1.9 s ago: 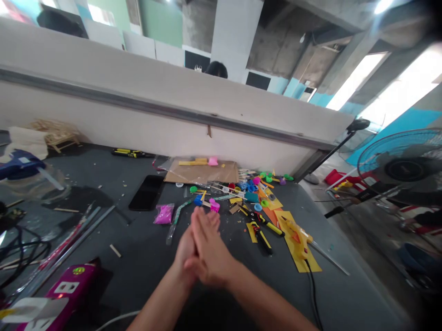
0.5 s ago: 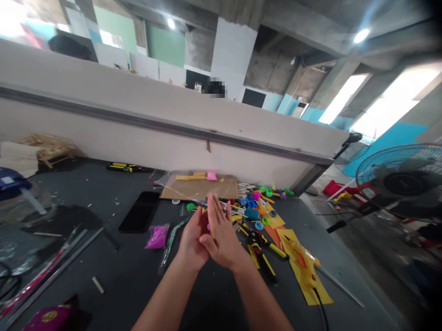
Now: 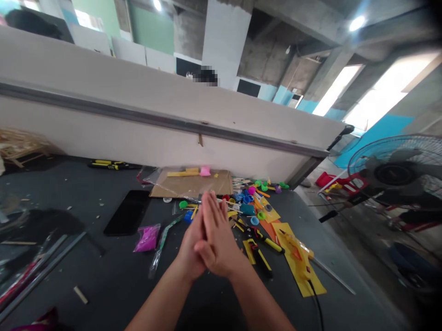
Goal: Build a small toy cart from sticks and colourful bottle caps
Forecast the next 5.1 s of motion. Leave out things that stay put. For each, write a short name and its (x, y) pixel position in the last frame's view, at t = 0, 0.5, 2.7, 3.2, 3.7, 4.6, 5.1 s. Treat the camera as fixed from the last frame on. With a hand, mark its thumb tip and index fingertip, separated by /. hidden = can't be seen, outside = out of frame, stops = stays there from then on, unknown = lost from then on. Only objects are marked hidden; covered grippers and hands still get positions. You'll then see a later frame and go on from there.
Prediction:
small magenta clay ball: hidden hidden hidden hidden hidden (205, 221) (212, 238)
left hand: (201, 210)/(204, 197) (199, 207)/(210, 195) (197, 206)/(211, 194) (207, 209)/(227, 204) (201, 206)/(213, 195) (204, 210)/(216, 198) (207, 212)/(222, 207)
right hand: (190, 253)/(201, 200) (174, 276)/(185, 210) (188, 266)/(196, 205) (204, 239)/(219, 193) (184, 269)/(192, 208) (194, 257)/(205, 200) (227, 231)/(222, 192)

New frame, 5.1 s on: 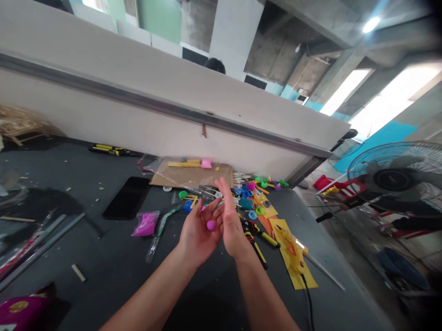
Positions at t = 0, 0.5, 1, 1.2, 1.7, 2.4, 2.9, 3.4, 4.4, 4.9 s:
small magenta clay ball: (211, 225) (210, 226) (210, 226) (202, 220) (217, 205) (214, 207) (209, 210) (247, 191) (248, 192) (240, 219)
green bottle cap: (182, 194) (182, 194) (182, 194) (182, 194) (182, 194) (182, 194) (182, 194) (182, 194) (152, 177) (188, 236)
empty clear plastic bag: hidden hidden hidden hidden hidden hidden hidden hidden (173, 187) (210, 257)
left hand: (207, 200)/(223, 196) (210, 200)/(225, 193) (211, 203)/(229, 201) (201, 196)/(219, 194) (216, 203)/(219, 209) (213, 205)/(217, 207) (211, 203)/(215, 209) unknown
right hand: (228, 217)/(224, 181) (206, 233)/(212, 184) (225, 209)/(224, 182) (200, 227)/(203, 210) (216, 209)/(213, 201) (212, 212)/(209, 200) (210, 213)/(209, 197) (242, 193)/(242, 189) (243, 195)/(243, 189) (230, 226)/(229, 214)

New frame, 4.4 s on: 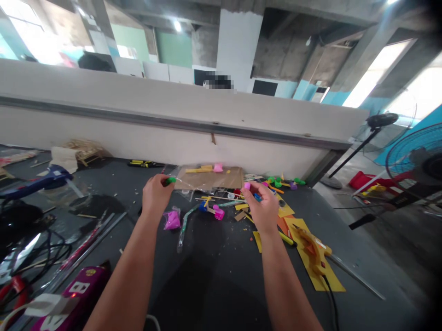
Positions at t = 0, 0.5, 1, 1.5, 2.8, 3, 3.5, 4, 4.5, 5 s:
small magenta clay ball: (247, 186) (237, 204) (210, 240) (211, 245) stops
green bottle cap: (171, 180) (201, 230) (187, 229) (198, 229) (198, 238) (201, 238) (197, 239) stops
empty clear plastic bag: (188, 188) (222, 246) (203, 243) (212, 243) stops
left hand: (175, 183)/(171, 180) (204, 232)/(201, 226) (191, 229)/(188, 225) (198, 230)/(198, 224) (201, 231)/(203, 233) (202, 232)/(203, 227) (201, 231)/(202, 228) (202, 234)/(203, 229) (203, 233)/(199, 226) (202, 234)/(202, 231)
right hand: (245, 189)/(246, 185) (231, 214)/(231, 204) (213, 245)/(209, 238) (215, 230)/(208, 221) (204, 238)/(200, 232) (205, 238)/(202, 236) (205, 234)/(202, 233) (206, 236)/(202, 234) (204, 233)/(205, 229) (206, 237)/(201, 231)

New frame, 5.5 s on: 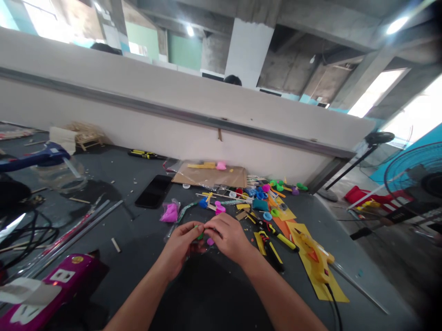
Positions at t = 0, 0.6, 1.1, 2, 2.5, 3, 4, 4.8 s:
green bottle cap: (200, 236) (194, 229) (194, 230) hidden hidden (192, 182) (214, 177) (214, 177)
left hand: (205, 225)/(206, 230) (207, 227)/(205, 233) (207, 230)/(205, 233) (182, 191)/(181, 196) unknown
right hand: (207, 231)/(203, 229) (207, 232)/(202, 229) (207, 235)/(205, 234) (291, 192)/(286, 192) (282, 191)/(278, 189) (267, 187)/(262, 197) (237, 202)/(236, 199) (219, 223)/(215, 218)

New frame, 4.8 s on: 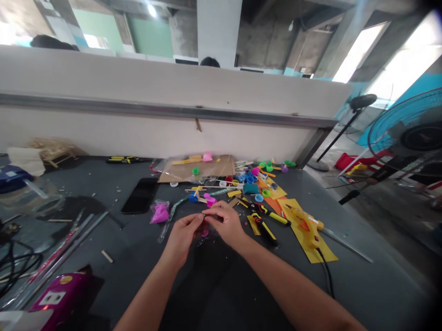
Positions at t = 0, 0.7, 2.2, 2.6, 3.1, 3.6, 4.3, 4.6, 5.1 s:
left hand: (206, 216)/(208, 216) (203, 216)/(206, 221) (202, 216)/(206, 217) (201, 215)/(206, 218) (203, 216)/(207, 218) (203, 218)/(209, 219) (205, 218)/(208, 219) (203, 217)/(206, 219) (203, 227)/(202, 222)
right hand: (206, 217)/(202, 212) (204, 221)/(201, 217) (204, 221)/(200, 214) (206, 218)/(202, 215) (206, 217)/(203, 216) (205, 219)/(202, 216) (206, 218)/(202, 217) (204, 221)/(201, 216) (220, 205)/(217, 211)

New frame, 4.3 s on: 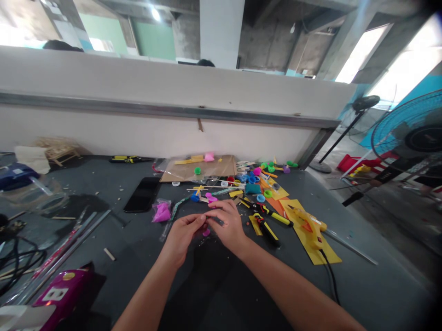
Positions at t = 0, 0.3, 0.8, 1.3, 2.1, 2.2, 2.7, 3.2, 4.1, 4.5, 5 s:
small magenta clay ball: (206, 233) (206, 233) (206, 233) (206, 227) (207, 218) (207, 218) (207, 220) (209, 216) (206, 206) stops
left hand: (207, 216)/(210, 218) (205, 216)/(208, 218) (205, 226)/(204, 221) (208, 223)/(209, 220) (206, 217)/(209, 220) (206, 216)/(210, 219) (207, 218)/(210, 218) (209, 213)/(212, 214) (207, 207)/(210, 210) stops
right hand: (208, 217)/(204, 215) (206, 220)/(203, 215) (222, 204)/(219, 210) (215, 216)/(213, 212) (206, 224)/(203, 212) (206, 223)/(203, 213) (206, 225)/(202, 214) (209, 221)/(205, 211) (207, 211)/(205, 203) (204, 213)/(204, 207) (201, 217)/(202, 206)

